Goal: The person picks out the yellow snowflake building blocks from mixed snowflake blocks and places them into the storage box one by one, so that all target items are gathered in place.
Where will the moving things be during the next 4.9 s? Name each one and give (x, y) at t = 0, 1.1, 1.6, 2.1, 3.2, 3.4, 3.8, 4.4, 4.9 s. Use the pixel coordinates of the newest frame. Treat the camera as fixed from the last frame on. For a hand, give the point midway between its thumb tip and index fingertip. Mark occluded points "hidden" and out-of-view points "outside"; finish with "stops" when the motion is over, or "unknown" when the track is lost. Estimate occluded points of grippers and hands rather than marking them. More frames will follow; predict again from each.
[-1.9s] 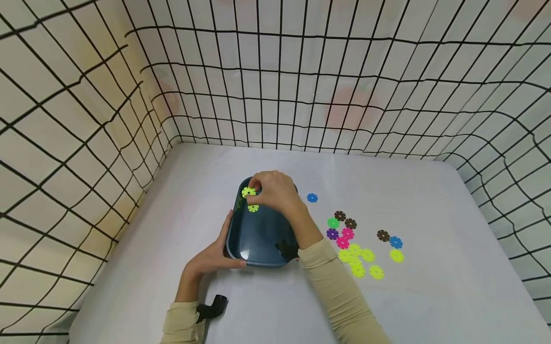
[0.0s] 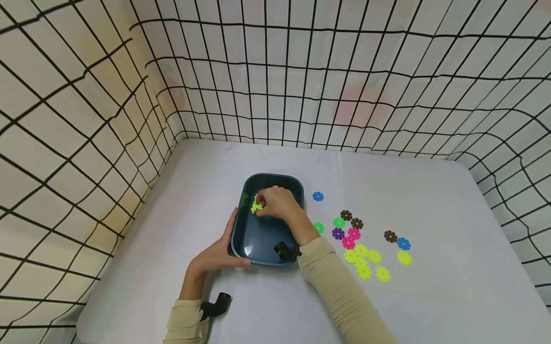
right hand: (261, 208) (260, 209) (259, 209) (259, 209) (257, 198) (262, 198) (285, 200) (330, 211) (356, 234)

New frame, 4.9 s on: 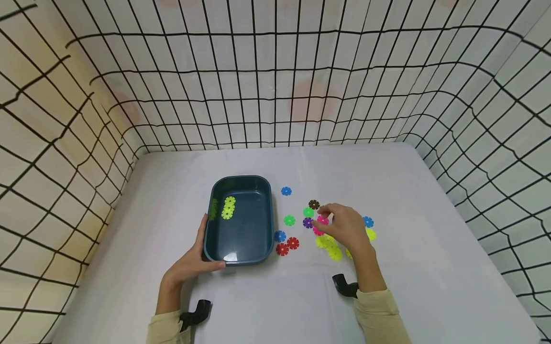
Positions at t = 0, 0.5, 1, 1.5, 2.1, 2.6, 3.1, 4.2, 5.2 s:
yellow snowflake block: (322, 242) (322, 242) (321, 241) (321, 240) (321, 239) (323, 238) (322, 237) (300, 224) (262, 202)
right hand: (320, 220) (324, 237) (326, 243) (326, 242) (327, 240) (328, 240) (327, 238) (304, 225) (266, 204)

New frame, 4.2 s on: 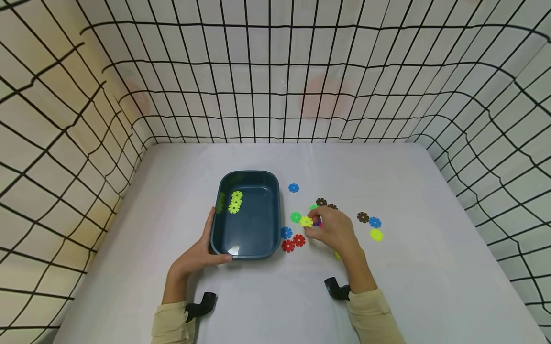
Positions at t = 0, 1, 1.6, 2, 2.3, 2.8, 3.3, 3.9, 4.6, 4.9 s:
yellow snowflake block: (307, 222) (270, 198) (249, 194) (239, 193) (228, 196) (225, 198) (226, 200) (231, 209) stops
right hand: (311, 223) (274, 201) (254, 196) (243, 195) (235, 198) (231, 200) (232, 201) (236, 210) stops

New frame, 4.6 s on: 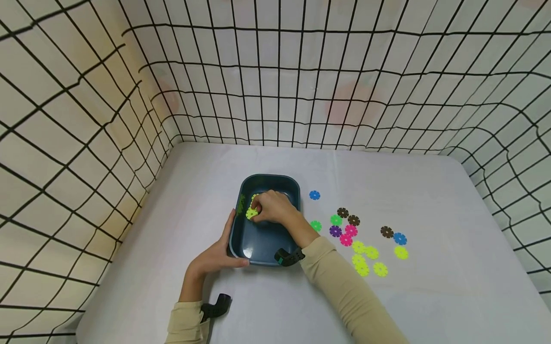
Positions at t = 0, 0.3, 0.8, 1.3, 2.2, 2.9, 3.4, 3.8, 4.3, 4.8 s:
right hand: (256, 215) (256, 216) (255, 213) (253, 208) (273, 204) (321, 219) (349, 231) (373, 235) (403, 244) (406, 251)

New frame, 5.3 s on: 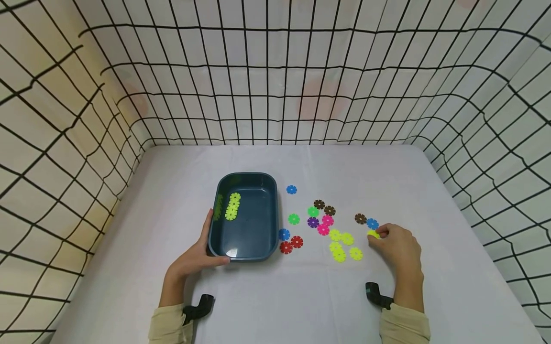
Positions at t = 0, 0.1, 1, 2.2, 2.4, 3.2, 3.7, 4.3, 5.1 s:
yellow snowflake block: (374, 235) (374, 235) (373, 235) (370, 230) (368, 228) (325, 205) (301, 198) (280, 191) (254, 190)
right hand: (377, 236) (377, 236) (377, 237) (374, 232) (371, 230) (328, 207) (302, 199) (284, 192) (257, 192)

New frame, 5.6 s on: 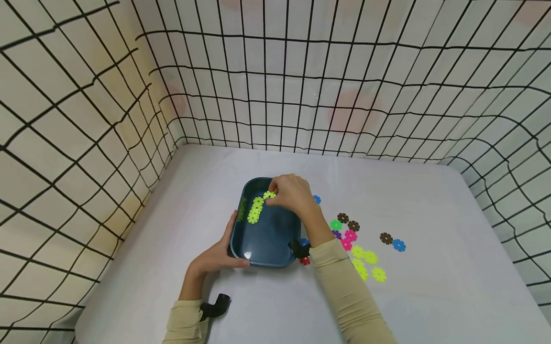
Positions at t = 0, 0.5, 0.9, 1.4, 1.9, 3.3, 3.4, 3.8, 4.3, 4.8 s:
yellow snowflake block: (269, 195) (267, 195) (265, 196) (268, 200) (267, 201) (265, 207) stops
right hand: (272, 197) (270, 196) (268, 197) (270, 200) (270, 202) (266, 197) (268, 195) (282, 194) (302, 200) (333, 214)

